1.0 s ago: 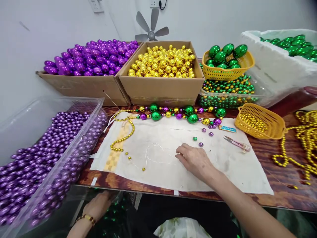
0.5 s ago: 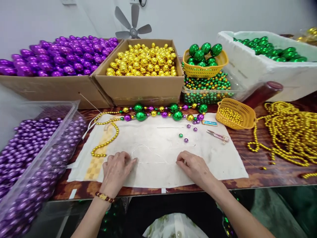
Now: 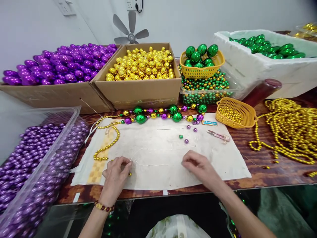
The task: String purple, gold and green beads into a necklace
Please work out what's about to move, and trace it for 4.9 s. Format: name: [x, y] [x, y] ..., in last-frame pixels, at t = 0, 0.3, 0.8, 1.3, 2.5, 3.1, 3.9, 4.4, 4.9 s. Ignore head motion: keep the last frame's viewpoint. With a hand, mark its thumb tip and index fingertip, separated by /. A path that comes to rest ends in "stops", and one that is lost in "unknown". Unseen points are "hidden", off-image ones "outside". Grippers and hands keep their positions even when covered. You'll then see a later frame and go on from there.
long beading needle: [168, 129] [168, 129] [168, 129] [175, 127] [185, 152] [195, 155] [197, 159] stops
white thread: [155, 163] [147, 156] [212, 162] [202, 157] [213, 155] [211, 152] [209, 155] stops
left hand: [131, 162]/[131, 165] [137, 167]/[136, 169] [168, 138]/[168, 136] [176, 126]/[175, 127] [203, 146]/[204, 137] [205, 160]/[204, 147] [208, 161]/[208, 151] [205, 161]/[207, 152] [201, 162]/[210, 153]
right hand: [186, 162]/[187, 166] [294, 147]/[288, 163] [237, 159]/[233, 158] [223, 159]/[220, 161] [223, 154]/[222, 156] [217, 156]/[216, 160] stops

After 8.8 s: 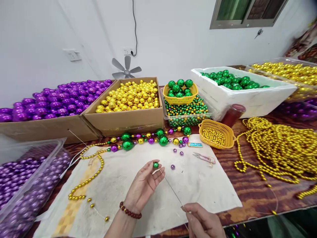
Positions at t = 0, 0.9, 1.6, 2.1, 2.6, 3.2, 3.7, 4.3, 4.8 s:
long beading needle: hidden hidden hidden hidden [161, 180] [178, 166] [181, 159] [167, 185] [161, 189]
white thread: hidden hidden hidden hidden [97, 209] [103, 208] [108, 205] [103, 210] [101, 210]
small green bead: [156, 165] hidden hidden hidden [167, 192] [180, 180] [180, 171] [174, 202] [169, 204]
large purple bead: hidden hidden hidden [42, 99] [148, 165] [168, 174] [170, 173] [156, 167] [150, 162]
left hand: [154, 165]/[157, 161] [153, 177]/[161, 176] [57, 107]/[48, 106] [58, 98]/[51, 96] [150, 171]/[144, 155] [169, 179]/[170, 165] [168, 183]/[168, 166] [154, 173]/[153, 162] [146, 165]/[146, 157]

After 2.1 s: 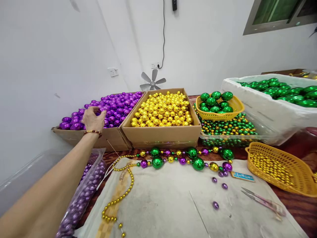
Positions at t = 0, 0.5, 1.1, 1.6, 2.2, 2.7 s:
long beading needle: hidden [213, 225] [240, 214] [246, 205] outside outside
small green bead: hidden outside outside [250, 226] outside outside
large purple bead: [98, 112] [200, 204] [235, 229] [233, 225] [212, 211] [206, 203]
left hand: [109, 111]/[103, 109] [203, 213]/[192, 187] outside/[236, 215] outside/[229, 212] [212, 220]/[207, 201] [203, 207]/[199, 193]

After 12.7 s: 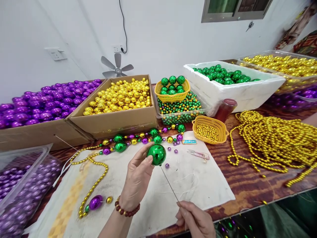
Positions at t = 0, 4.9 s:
long beading needle: [170, 184] [165, 162]
white thread: [191, 185] [184, 181]
large green bead: [157, 155] [167, 180]
left hand: [152, 155]/[152, 143] [166, 161]/[170, 165]
right hand: [184, 210]/[177, 205] [174, 188]/[171, 190]

